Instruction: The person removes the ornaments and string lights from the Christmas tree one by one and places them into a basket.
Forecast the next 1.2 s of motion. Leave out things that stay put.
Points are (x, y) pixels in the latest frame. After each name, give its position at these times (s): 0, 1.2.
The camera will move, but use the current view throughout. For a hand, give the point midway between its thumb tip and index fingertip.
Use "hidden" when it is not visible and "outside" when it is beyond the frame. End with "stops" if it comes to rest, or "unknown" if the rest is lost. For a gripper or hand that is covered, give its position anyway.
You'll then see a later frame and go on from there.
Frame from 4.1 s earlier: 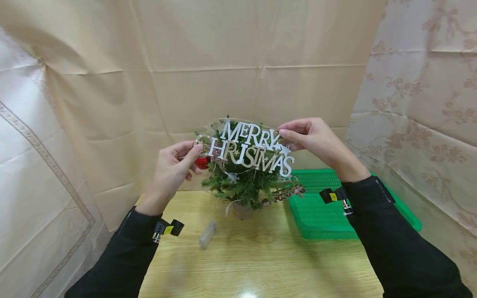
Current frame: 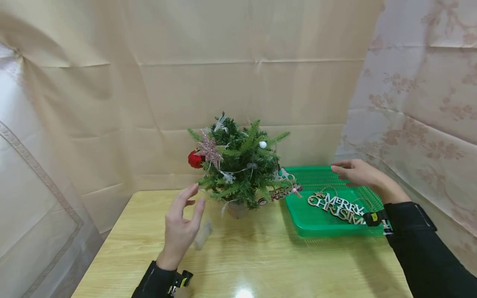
left hand: (201, 194) (202, 149)
right hand: (332, 166) (223, 119)

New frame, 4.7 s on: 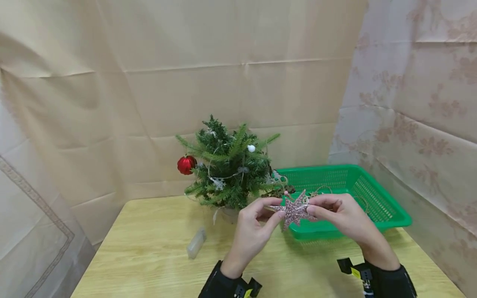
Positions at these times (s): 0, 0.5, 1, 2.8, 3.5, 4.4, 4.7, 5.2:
pink glitter star ornament: (295, 209) (336, 188) (332, 171) (329, 210) (329, 210) hidden hidden hidden
small pink Merry Christmas sign: (280, 191) (280, 191) (280, 191) (280, 191) (280, 191) (270, 198) stops
left hand: (284, 207) (302, 217) (307, 229) (298, 232) (270, 223) (263, 213) stops
right hand: (308, 209) (351, 188) (340, 168) (327, 176) (297, 181) (284, 192) (284, 190) (287, 185)

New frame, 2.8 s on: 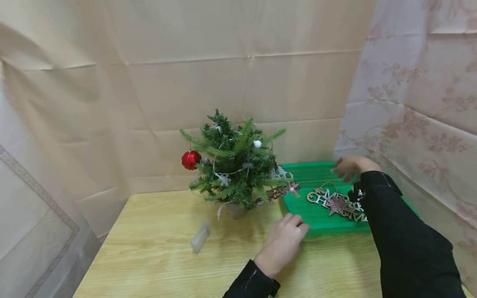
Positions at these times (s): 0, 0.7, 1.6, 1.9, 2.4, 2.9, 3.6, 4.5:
small pink Merry Christmas sign: (278, 192) (278, 192) (276, 195) (277, 196) (279, 195) (279, 192) (284, 190) (288, 198)
left hand: (303, 229) (275, 220) (268, 209) (270, 211) (271, 209) (274, 208) (275, 209) (278, 213)
right hand: (332, 173) (303, 178) (290, 188) (290, 187) (293, 181) (288, 174) (297, 170) (302, 181)

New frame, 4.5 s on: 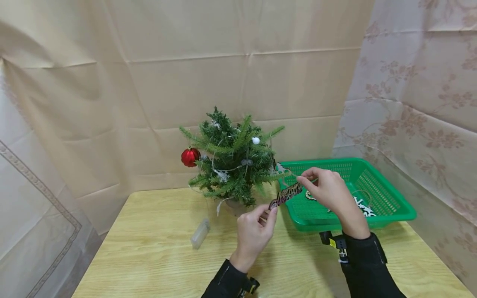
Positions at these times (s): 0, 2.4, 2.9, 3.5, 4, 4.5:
small pink Merry Christmas sign: (286, 195) hidden hidden (338, 189) stops
left hand: (277, 209) (307, 227) (307, 227) (309, 227) (307, 226) (302, 224)

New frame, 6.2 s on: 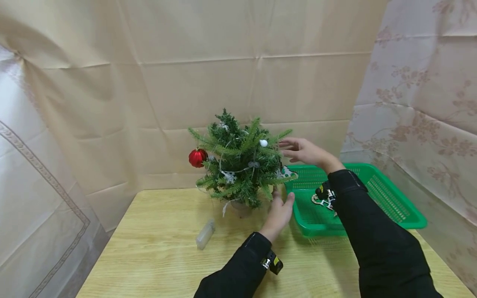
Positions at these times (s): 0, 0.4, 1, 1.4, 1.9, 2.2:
medium white Merry Christmas sign: (286, 174) (287, 176) (291, 177) (290, 175) (294, 174) (297, 176)
small white lettering ornament: (282, 166) (282, 166) (285, 162) (285, 156) (290, 145) (300, 140)
right hand: (280, 148) (278, 148) (280, 149) (283, 142) (288, 126) (291, 120)

